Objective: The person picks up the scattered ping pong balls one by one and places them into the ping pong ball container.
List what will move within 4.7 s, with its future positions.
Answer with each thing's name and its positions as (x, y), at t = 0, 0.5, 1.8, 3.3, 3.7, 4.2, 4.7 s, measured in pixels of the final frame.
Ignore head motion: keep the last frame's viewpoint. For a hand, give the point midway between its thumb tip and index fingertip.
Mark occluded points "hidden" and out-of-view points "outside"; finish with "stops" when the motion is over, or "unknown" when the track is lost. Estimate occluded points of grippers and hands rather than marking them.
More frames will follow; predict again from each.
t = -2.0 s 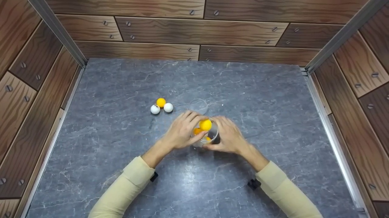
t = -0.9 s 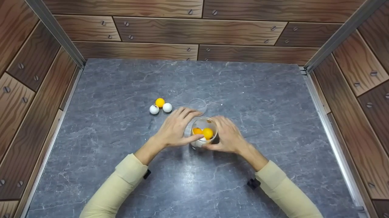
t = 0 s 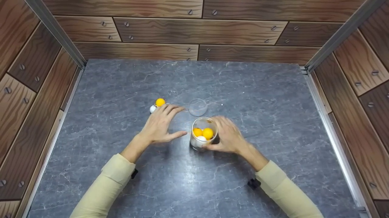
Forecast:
left hand: (192, 122) (179, 119) (164, 112) (164, 112) (164, 113) stops

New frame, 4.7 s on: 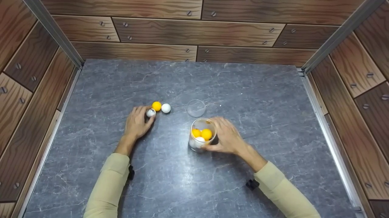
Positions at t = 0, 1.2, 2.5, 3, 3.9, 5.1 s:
white ping pong ball with a dark logo: (151, 113) (149, 115) (151, 117) (165, 119) (186, 121) (202, 127)
left hand: (160, 114) (159, 117) (160, 119) (173, 121) (195, 124) (210, 130)

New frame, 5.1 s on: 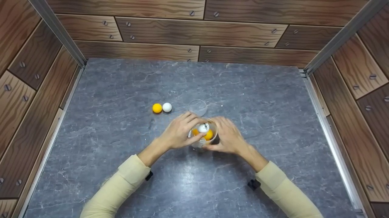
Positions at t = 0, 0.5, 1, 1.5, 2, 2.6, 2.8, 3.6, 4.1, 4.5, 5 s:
left hand: (212, 130) (213, 131) (211, 133) (203, 131) (195, 129) (178, 120) (173, 117) (166, 110) stops

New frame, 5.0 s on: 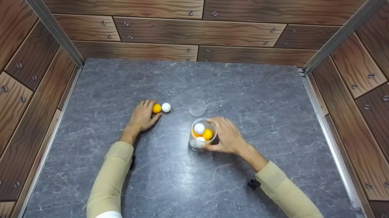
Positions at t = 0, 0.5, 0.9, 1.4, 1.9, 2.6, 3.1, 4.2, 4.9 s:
orange ping pong ball: (157, 108) (155, 108) (153, 109) (152, 111) (154, 112) (162, 112) (171, 114) (192, 123) (202, 127)
left hand: (166, 110) (165, 111) (162, 111) (161, 113) (164, 115) (171, 114) (179, 117) (202, 126) (210, 130)

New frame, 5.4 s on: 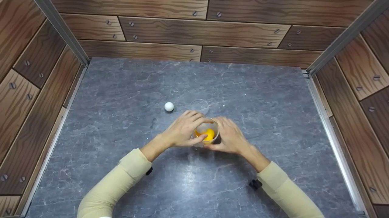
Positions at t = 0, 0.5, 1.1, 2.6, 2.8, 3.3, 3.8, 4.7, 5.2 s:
left hand: (215, 131) (215, 131) (212, 130) (185, 116) (183, 114) (179, 110) stops

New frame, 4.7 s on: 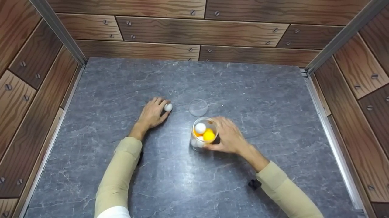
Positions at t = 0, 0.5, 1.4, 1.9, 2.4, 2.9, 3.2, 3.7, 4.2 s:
white ping pong ball: (168, 107) (168, 107) (170, 108) (173, 110) (176, 113) (182, 116) (184, 118) (192, 120) (200, 124)
left hand: (176, 110) (176, 110) (178, 111) (181, 114) (184, 116) (190, 119) (193, 121) (200, 124) (207, 128)

